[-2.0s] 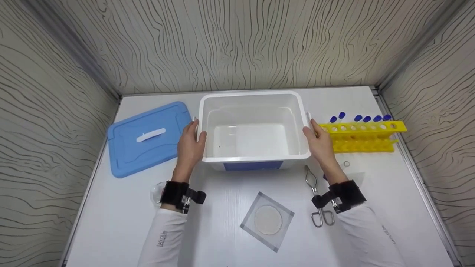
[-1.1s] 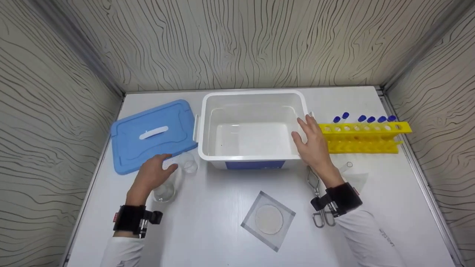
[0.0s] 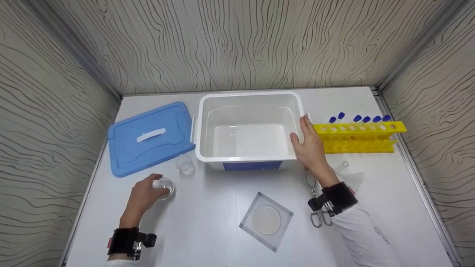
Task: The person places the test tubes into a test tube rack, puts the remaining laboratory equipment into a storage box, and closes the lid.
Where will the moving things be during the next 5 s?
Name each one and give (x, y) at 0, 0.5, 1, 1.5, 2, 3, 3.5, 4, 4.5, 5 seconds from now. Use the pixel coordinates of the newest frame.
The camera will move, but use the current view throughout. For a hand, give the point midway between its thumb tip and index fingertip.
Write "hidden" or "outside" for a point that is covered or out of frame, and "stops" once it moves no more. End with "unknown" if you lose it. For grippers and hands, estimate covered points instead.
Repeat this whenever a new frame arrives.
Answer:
glass alcohol lamp with white cap: (165, 188) (164, 181) (164, 174) (150, 155) (161, 126) (223, 121) (226, 132) (227, 140) (226, 144) (224, 148)
left hand: (172, 190) (172, 183) (172, 176) (158, 155) (170, 126) (234, 126) (236, 137) (231, 143) unknown

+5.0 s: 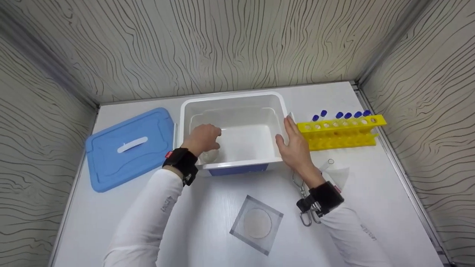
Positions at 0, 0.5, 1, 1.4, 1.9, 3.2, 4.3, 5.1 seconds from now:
small clear glass beaker: (172, 175) (172, 175) (172, 175) (172, 175) (172, 175) (145, 151) (206, 122) (228, 139)
left hand: (222, 149) (203, 118) (167, 134) (171, 159) (182, 173) (154, 153) (220, 126) (236, 148)

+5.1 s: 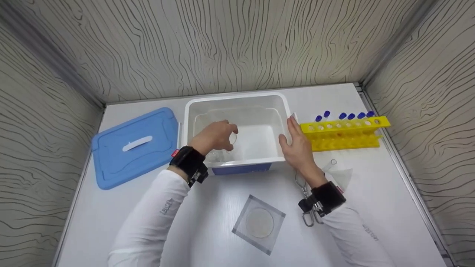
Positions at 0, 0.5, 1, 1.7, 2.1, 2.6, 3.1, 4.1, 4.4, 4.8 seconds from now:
small clear glass beaker: (231, 139) (233, 150) (230, 155) (231, 157) (228, 157) stops
left hand: (239, 147) (238, 161) (235, 162) (238, 161) (239, 150) (230, 140) (201, 132) (196, 136) stops

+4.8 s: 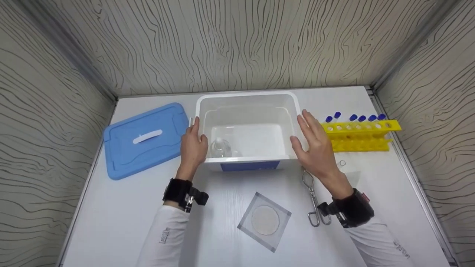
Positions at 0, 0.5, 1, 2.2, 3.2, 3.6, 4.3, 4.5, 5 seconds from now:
square wire gauze with white center: (265, 221) (265, 221) (265, 221) (263, 215) (265, 198) (281, 162) (282, 117) (283, 119) (281, 131)
right hand: (301, 134) (272, 180) (267, 199) (270, 211) (274, 195) (296, 161) (300, 118) (295, 118) (286, 129)

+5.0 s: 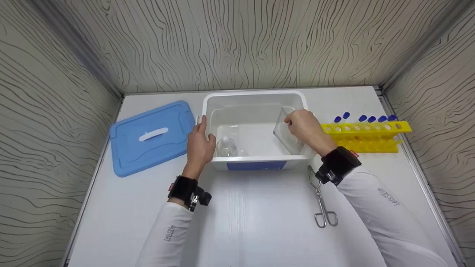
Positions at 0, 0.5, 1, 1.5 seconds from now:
right hand: (293, 128) (296, 138) (297, 139) (297, 133)

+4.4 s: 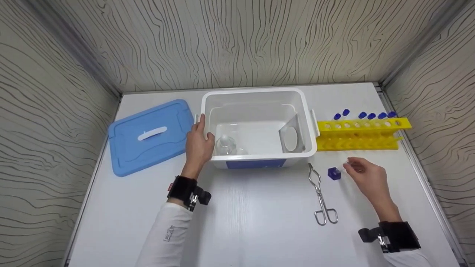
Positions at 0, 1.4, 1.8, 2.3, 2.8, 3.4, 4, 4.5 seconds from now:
graduated cylinder with blue hexagonal base: (341, 169) (311, 121) (287, 117) (265, 121) (252, 130) (244, 136) (246, 140) (246, 141)
right hand: (351, 168) (329, 121) (300, 116) (272, 119) (257, 127) (252, 136) (254, 139) (260, 132)

